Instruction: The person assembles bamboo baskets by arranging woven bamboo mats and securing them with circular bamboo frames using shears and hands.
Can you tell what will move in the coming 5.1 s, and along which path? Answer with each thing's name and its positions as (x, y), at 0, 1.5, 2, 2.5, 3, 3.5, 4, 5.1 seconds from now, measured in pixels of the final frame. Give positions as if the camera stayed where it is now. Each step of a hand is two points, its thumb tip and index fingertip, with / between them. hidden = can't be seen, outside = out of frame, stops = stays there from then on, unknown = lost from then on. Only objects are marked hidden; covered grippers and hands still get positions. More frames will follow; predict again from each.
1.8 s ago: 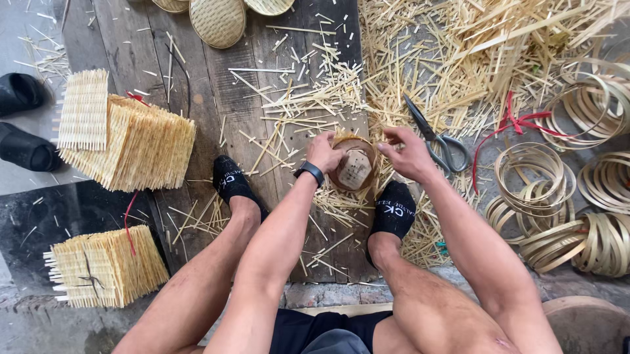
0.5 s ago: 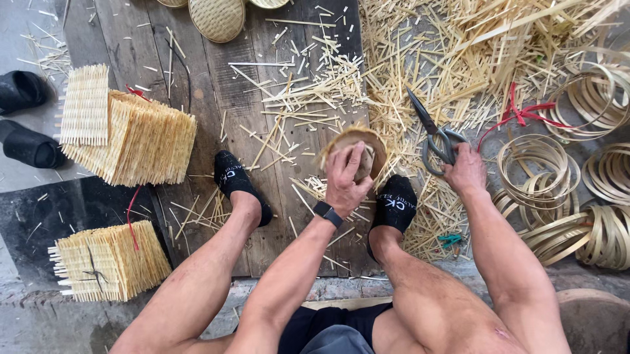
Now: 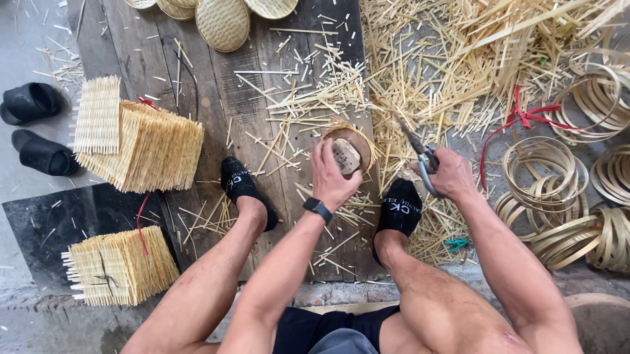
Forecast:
large metal shears: (421, 155) (411, 146) (404, 150) (400, 151) (400, 152) (398, 153) (395, 152) (410, 146)
round wooden mold with block handle: (345, 154) (359, 154) (357, 159) (354, 161) (352, 160) (358, 163) stops
small round woven bamboo basket: (348, 149) (357, 153) (354, 157) (352, 159) (351, 158) (356, 158) stops
left hand: (354, 177)/(337, 138) (359, 169)/(362, 139) (371, 173)/(368, 150) (373, 172)/(355, 151) (368, 172)/(337, 146) (363, 179)/(357, 144) (353, 180)/(368, 151) (354, 186)/(369, 177)
right hand: (414, 174)/(434, 169) (430, 148)/(440, 145) (412, 156)/(433, 145) (407, 166)/(431, 145) (418, 155)/(429, 150) (418, 159)/(430, 147) (407, 159)/(427, 143) (421, 155)/(438, 153)

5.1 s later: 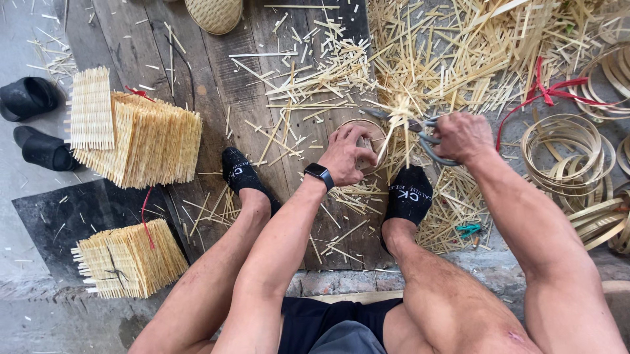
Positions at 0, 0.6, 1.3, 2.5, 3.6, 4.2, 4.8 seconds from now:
large metal shears: (417, 128) (458, 117) stops
round wooden mold with block handle: (362, 146) (373, 160) (373, 160) (362, 155) (365, 160) (391, 159) (354, 158)
small round woven bamboo basket: (360, 145) (374, 154) (373, 155) (362, 154) (354, 144) hidden hidden
left hand: (357, 173)/(372, 164) (355, 140)/(354, 135) (359, 144)/(354, 135) (354, 170)/(351, 162) (340, 137)/(344, 128) (264, 61)/(283, 68) (336, 150)/(331, 140)
right hand: (429, 138)/(448, 134) (396, 137)/(402, 122) (390, 143)/(392, 143) (387, 152)/(390, 154) (356, 166)/(371, 160) (395, 161)/(395, 160) (368, 157)/(369, 155)

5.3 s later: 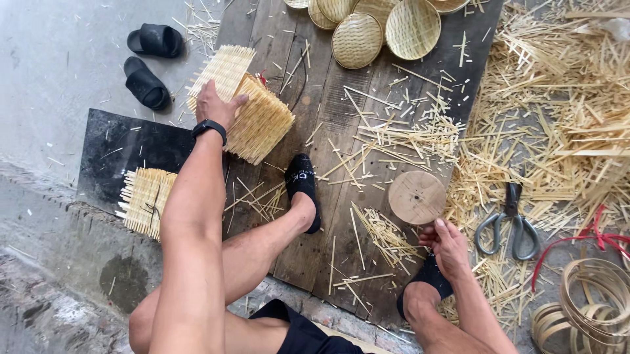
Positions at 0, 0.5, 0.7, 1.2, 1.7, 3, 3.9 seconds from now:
square woven bamboo mat: (222, 76) (220, 67) (179, 23) (432, 200) (421, 191) (445, 190) (445, 190)
left hand: (247, 99)/(208, 77) (213, 88)/(212, 94) (180, 48)/(180, 42) (388, 225)/(402, 215) (391, 189)/(387, 181) (423, 229)/(420, 223) (427, 226)/(427, 221)
right hand: (439, 222)/(429, 224) (443, 225)/(435, 225) (448, 225)/(441, 224) (453, 210)/(465, 199) (443, 207)/(468, 188) outside (629, 343)/outside

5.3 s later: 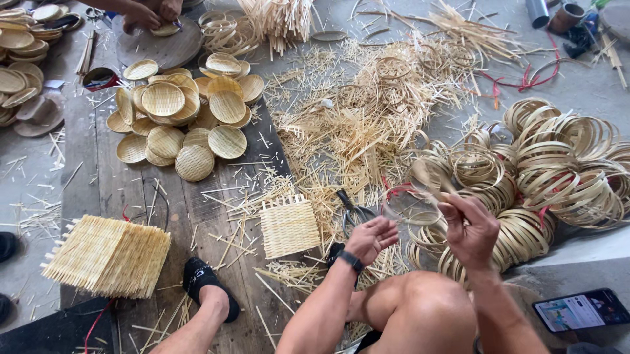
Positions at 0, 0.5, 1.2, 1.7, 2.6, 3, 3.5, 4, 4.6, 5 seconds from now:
thin bamboo ring: (425, 192) (355, 215) (280, 206) (285, 235) (284, 242) (283, 239) (286, 238) (285, 241) (290, 235) (292, 238)
left hand: (382, 218)/(386, 218) (337, 202)/(346, 208) (240, 201)/(260, 204) (255, 214)/(258, 224) (264, 247)/(260, 241) (263, 244)/(260, 242) (265, 245)/(260, 243) (264, 247)/(260, 245) (286, 222)/(284, 214) (286, 219)/(286, 219)
right hand: (442, 206)/(445, 196) (352, 197)/(352, 189) (306, 185)/(296, 192) (300, 200)/(296, 216) (300, 234)/(303, 228) (301, 231)/(302, 227) (304, 232)/(307, 229) (304, 234)/(307, 232) (282, 253)/(283, 265) (289, 257)/(286, 268)

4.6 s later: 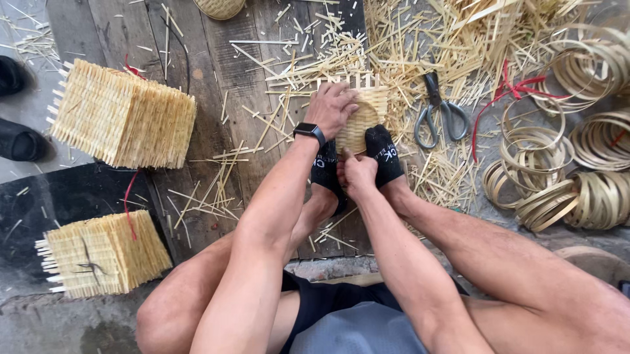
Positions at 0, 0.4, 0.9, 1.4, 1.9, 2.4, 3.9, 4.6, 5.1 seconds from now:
large metal shears: (438, 110) (438, 110) (438, 110) (438, 110) (438, 110) (438, 110) (438, 110) (427, 125) (444, 147)
square woven bamboo mat: (356, 118) (358, 120) (358, 117) (351, 124) (348, 131) (347, 130) (360, 142) (354, 115) (348, 121)
thin bamboo ring: (355, 126) (356, 127) (356, 125) (350, 128) (347, 131) (346, 130) hidden (349, 114) (345, 122)
left hand: (355, 107)/(355, 94) (355, 100)/(354, 97) (352, 93)/(351, 96) (350, 95)/(349, 96) (344, 99)/(340, 103) (345, 96)/(331, 93) (335, 151)/(340, 151) (366, 133)/(356, 107) (358, 138)/(342, 105)
right hand: (340, 147)/(338, 163) (347, 151)/(341, 163) (349, 150)/(348, 160) (369, 102)/(376, 108) (356, 87)/(365, 97) (352, 80)/(369, 87) (467, 137)/(468, 134) (426, 150)/(434, 144) (437, 138)/(429, 156)

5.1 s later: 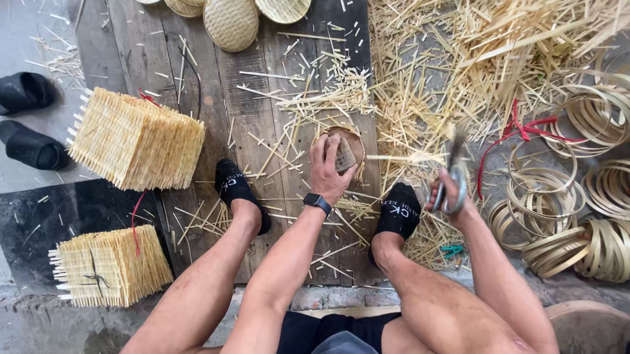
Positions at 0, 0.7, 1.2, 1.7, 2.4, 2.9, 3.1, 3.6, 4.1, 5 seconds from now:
large metal shears: (451, 175) (476, 104) (388, 152) (392, 147) (406, 151) (406, 152) (396, 148) (398, 150) (402, 150) (402, 153)
round wooden mold with block handle: (342, 151) (346, 155) (343, 153) (352, 156) (354, 159) stops
square woven bamboo mat: (342, 152) (346, 155) (343, 151) (351, 154) (351, 155) stops
thin bamboo ring: (341, 151) (345, 154) (342, 151) (351, 154) (352, 157) stops
left hand: (354, 166)/(336, 135) (355, 171)/(331, 138) (353, 168)/(331, 140) (360, 174)/(343, 142) (362, 176)/(341, 143) (345, 178)/(351, 148) (343, 179)/(356, 150) (369, 173)/(360, 151) (364, 172)/(339, 145) (357, 174)/(348, 142)
right hand: (440, 168)/(433, 185) (455, 113)/(472, 129) (389, 168)/(413, 154) (405, 158)/(421, 150) (421, 160)/(436, 152) (427, 157)/(438, 154) (410, 160)/(428, 147) (404, 164)/(431, 144) (418, 159)/(432, 152) (416, 162)/(433, 152)

